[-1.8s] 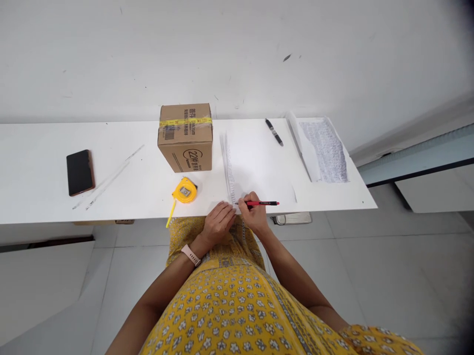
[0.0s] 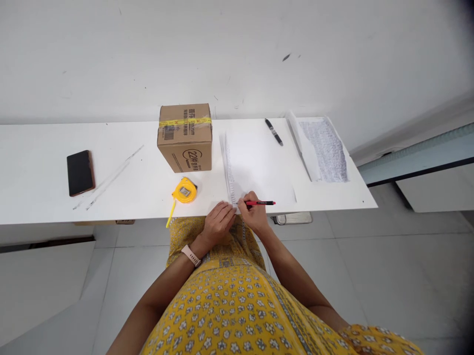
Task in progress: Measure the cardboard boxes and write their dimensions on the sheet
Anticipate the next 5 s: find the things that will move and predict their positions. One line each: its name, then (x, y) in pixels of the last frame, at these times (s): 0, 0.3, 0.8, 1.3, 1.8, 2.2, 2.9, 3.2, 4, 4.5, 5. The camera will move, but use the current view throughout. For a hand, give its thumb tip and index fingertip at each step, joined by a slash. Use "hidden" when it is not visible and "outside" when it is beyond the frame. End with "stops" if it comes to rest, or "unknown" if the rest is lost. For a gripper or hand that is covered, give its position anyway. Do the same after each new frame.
yellow tape measure: (185, 191) (185, 191) (185, 192) (200, 195) (179, 204) (167, 181) (163, 149) (174, 160) (176, 198) (195, 201) (198, 221)
red and black pen: (256, 202) (262, 204) (316, 226) stops
small cardboard box with yellow tape: (185, 137) (185, 137) (185, 137) (185, 137) (185, 137) (184, 138) (199, 140) (190, 139) (198, 161) stops
left hand: (234, 217)/(240, 212) (235, 217)/(240, 212) (193, 197)/(181, 184) (193, 198)/(196, 184) (185, 218)/(185, 193) (168, 190)/(174, 173) (162, 134)/(176, 142) (178, 157)/(184, 155) (174, 195)/(187, 190) (198, 199)/(205, 195) (200, 219)/(206, 209)
right hand: (241, 199)/(246, 205) (244, 196)/(248, 202) (270, 180)/(260, 170) (226, 182)/(210, 193) (232, 144)/(231, 152) (212, 131)/(219, 145) (220, 104)/(227, 122) (205, 80)/(213, 100) (196, 113)/(205, 126) (197, 121)/(206, 132) (199, 125)/(210, 133)

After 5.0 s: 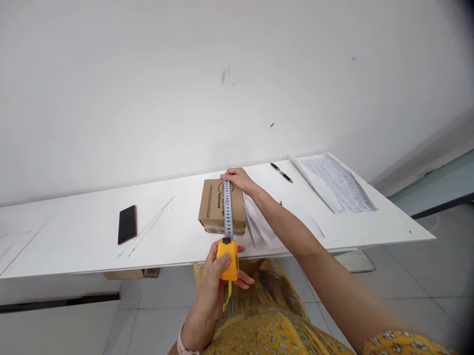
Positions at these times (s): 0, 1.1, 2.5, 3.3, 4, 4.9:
yellow tape measure: (227, 259) (222, 250) (186, 194) (187, 199) (189, 210) (234, 299)
left hand: (229, 252)/(233, 245) (220, 243)/(230, 241) (182, 181)/(185, 189) (181, 188)/(187, 197) (179, 200)/(189, 209) (236, 323)/(239, 268)
right hand: (219, 177)/(229, 182) (222, 175)/(228, 180) (241, 193)/(247, 203) (238, 192)/(244, 198) (236, 197)/(237, 199) (239, 275)/(239, 270)

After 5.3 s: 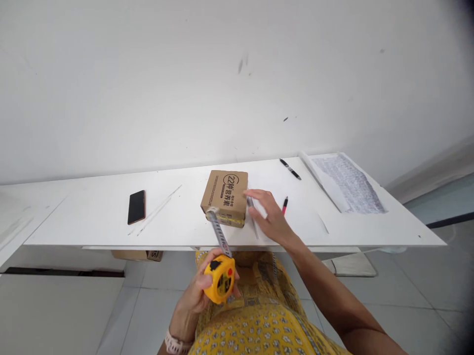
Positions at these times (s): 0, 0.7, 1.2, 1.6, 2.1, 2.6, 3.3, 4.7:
yellow tape measure: (220, 278) (219, 215) (226, 201) (225, 210) (226, 212) (224, 251) (294, 249) (265, 263)
red and black pen: (284, 206) (284, 206) (284, 206) (284, 206) (284, 206) (284, 206) (284, 206) (288, 226)
small cardboard box with yellow tape: (225, 197) (226, 181) (226, 174) (226, 173) (226, 173) (221, 179) stops
left hand: (213, 279)/(225, 256) (220, 212)/(221, 204) (230, 197)/(226, 190) (231, 208)/(227, 199) (231, 210)/(227, 201) (227, 255)/(221, 233) (304, 270)/(297, 233) (265, 272)/(268, 251)
right hand: (249, 207)/(243, 197) (240, 163)/(233, 165) (237, 153)/(223, 152) (238, 152)/(222, 152) (239, 152)/(224, 152) (234, 192)/(222, 188) (312, 226)/(302, 225) (298, 217)/(284, 224)

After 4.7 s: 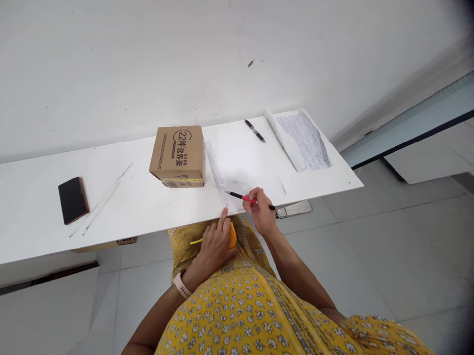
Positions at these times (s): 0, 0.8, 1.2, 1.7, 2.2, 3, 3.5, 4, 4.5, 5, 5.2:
red and black pen: (250, 199) (251, 210) (247, 209) (244, 209) (245, 208) (244, 209) (245, 208) (244, 210) (243, 208) (255, 197) (243, 199)
right hand: (259, 190)/(246, 197) (235, 205)/(238, 208) (232, 206)/(236, 210) (231, 206)/(236, 210) (232, 206)/(237, 210) (232, 206)/(237, 210) (233, 205)/(239, 209) (233, 205)/(238, 209) (234, 204)/(239, 208) (254, 187)/(248, 183) (258, 185)/(245, 177)

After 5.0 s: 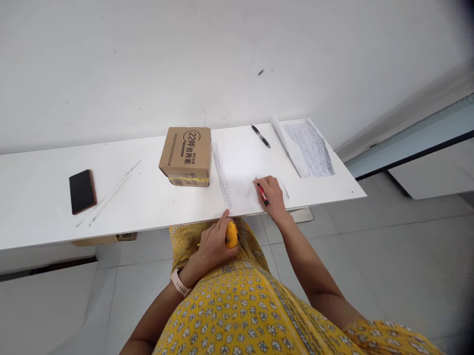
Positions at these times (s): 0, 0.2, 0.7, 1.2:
yellow tape measure: (231, 234) (226, 234) (218, 236) (208, 231)
red and black pen: (262, 193) (251, 193) stops
left hand: (234, 246)/(233, 222) (236, 248)/(230, 220) (226, 252)/(224, 221) (219, 241)/(212, 210)
right hand: (258, 189)/(253, 186) (262, 188)/(249, 180) (218, 220)/(223, 224) (221, 160)/(231, 170)

